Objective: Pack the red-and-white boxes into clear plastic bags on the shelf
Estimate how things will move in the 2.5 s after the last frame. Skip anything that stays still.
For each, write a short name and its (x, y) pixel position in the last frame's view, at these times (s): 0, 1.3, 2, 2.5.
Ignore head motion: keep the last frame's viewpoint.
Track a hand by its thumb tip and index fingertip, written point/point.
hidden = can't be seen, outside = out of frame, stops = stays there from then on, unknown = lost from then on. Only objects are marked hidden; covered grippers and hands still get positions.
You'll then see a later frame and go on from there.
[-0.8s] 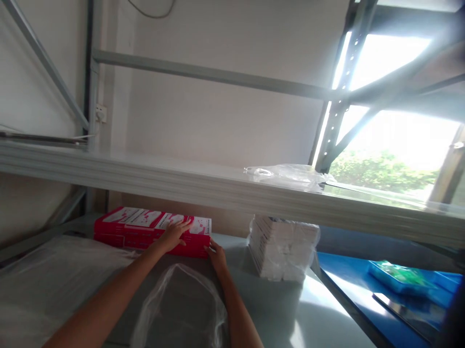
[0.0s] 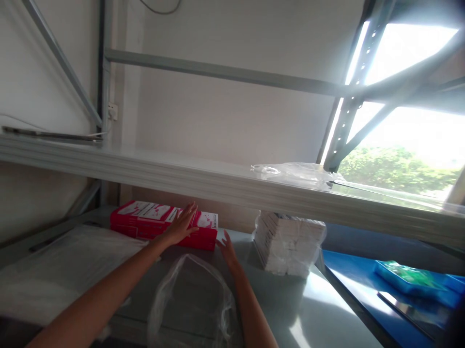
clear plastic bag: (193, 302) (193, 347) (165, 347) (173, 304)
left hand: (196, 228)/(199, 209) outside/(151, 296) (111, 294)/(113, 294) (118, 260)/(122, 264)

